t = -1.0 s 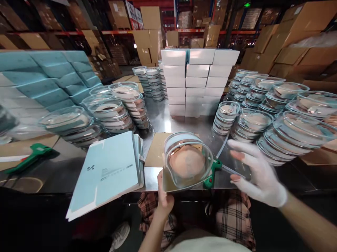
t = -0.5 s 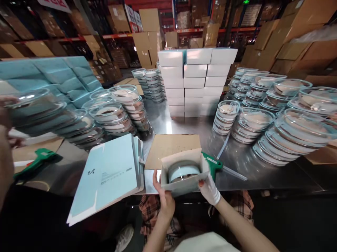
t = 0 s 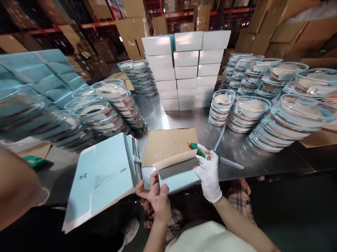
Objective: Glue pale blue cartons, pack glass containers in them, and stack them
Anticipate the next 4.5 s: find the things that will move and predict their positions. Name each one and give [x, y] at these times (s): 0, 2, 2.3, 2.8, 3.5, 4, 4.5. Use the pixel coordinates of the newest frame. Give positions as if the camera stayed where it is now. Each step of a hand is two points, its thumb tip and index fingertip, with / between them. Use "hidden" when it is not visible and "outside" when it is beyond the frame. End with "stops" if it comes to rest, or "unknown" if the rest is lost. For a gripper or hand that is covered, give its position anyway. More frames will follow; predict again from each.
pale blue carton: [178, 175] [182, 195] [179, 195] [188, 200] [185, 199] [183, 159] [201, 115]
green hot glue gun: [203, 150] [231, 171] [208, 159] [210, 162] stops
left hand: [162, 186]/[159, 176] [174, 190]/[169, 184] [167, 190]/[162, 184] [175, 188]/[164, 177] [167, 185]/[170, 183] [143, 176]/[143, 161] [179, 170]/[178, 161]
right hand: [193, 166]/[201, 153] [219, 179]/[216, 179] [207, 164]/[207, 169] [197, 167]/[189, 163] [197, 180]/[195, 172] [200, 153]/[199, 147] [207, 115]/[209, 115]

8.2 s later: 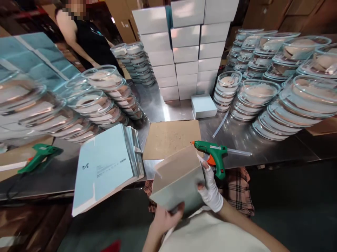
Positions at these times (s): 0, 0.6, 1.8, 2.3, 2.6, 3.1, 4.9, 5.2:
green hot glue gun: [213, 153] [213, 153] hidden [222, 155] [210, 146] [213, 151] stops
pale blue carton: [178, 183] [192, 185] [196, 188] [189, 183] [188, 184] [195, 192] hidden [184, 168]
round glass container: [313, 96] [313, 96] [313, 96] [313, 96] [313, 96] [313, 96] [319, 93] [310, 107]
left hand: [179, 199]/[174, 189] [188, 203]/[182, 190] [190, 179]/[187, 172] [176, 179]/[171, 174] [171, 180]/[167, 174] [178, 182]/[171, 173] unknown
right hand: [196, 187]/[197, 161] [212, 168]/[214, 158] unknown

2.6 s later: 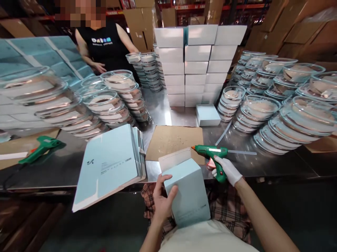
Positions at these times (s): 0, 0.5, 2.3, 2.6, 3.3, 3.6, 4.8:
green hot glue gun: [213, 155] [220, 158] [220, 158] [220, 158] [220, 158] [220, 158] [231, 162]
pale blue carton: [188, 192] [197, 200] hidden [188, 175] [186, 171] [185, 170] [198, 190]
round glass container: [311, 115] [311, 115] [316, 114] [309, 126] [219, 157] [187, 169] hidden
left hand: [174, 184]/[170, 179] [182, 188]/[174, 178] unknown
right hand: [213, 155]/[212, 164] [203, 166]/[197, 165] [318, 94]/[327, 101] [278, 136]/[310, 107] [228, 171]/[212, 172] [207, 185]/[197, 167] [221, 177]/[218, 176]

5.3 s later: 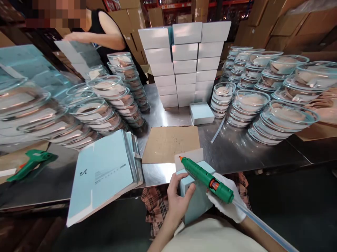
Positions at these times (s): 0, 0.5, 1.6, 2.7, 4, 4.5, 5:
green hot glue gun: [206, 180] hidden [204, 155] stops
pale blue carton: [196, 196] [187, 191] [189, 196] [179, 126] [186, 111] stops
pale blue carton: [100, 174] [100, 174] [100, 174] [100, 174] [100, 174] [100, 174] [121, 163]
left hand: [191, 183]/[188, 177] [178, 184]/[174, 179] [173, 181]/[173, 175] [171, 161]/[169, 154] [175, 167]/[176, 163] [136, 174]/[131, 168] [107, 190]/[71, 189]

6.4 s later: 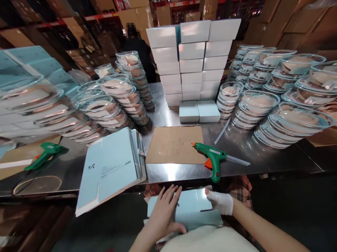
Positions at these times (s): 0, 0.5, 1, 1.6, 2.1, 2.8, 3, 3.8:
green hot glue gun: [212, 156] [212, 156] [212, 156] [218, 151] [211, 189] [212, 158] [212, 152] [210, 149]
pale blue carton: [187, 209] [184, 186] [196, 188] [193, 192] [197, 195] [190, 192] [188, 192] [196, 200]
left hand: [184, 232]/[182, 190] [184, 205]/[172, 189] [190, 204]/[183, 188] [186, 185]/[181, 179] [194, 183]/[191, 177] [183, 184]/[179, 178] [178, 184]/[174, 178] [179, 185]/[168, 171]

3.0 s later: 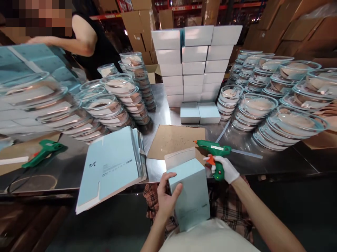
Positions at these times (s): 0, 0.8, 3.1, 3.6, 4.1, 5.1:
green hot glue gun: [214, 152] [214, 148] [214, 148] [214, 148] [214, 148] [230, 146]
pale blue carton: [190, 192] [198, 199] [195, 169] [186, 168] [190, 170] [191, 186]
round glass container: [301, 122] [301, 122] hidden [186, 159] hidden hidden
left hand: [179, 183]/[175, 177] [181, 183]/[170, 170] [188, 189]/[173, 162] [179, 180]/[177, 162] [178, 184]/[173, 168] [184, 178]/[178, 172]
right hand: [213, 157]/[208, 161] [216, 185]/[200, 173] unknown

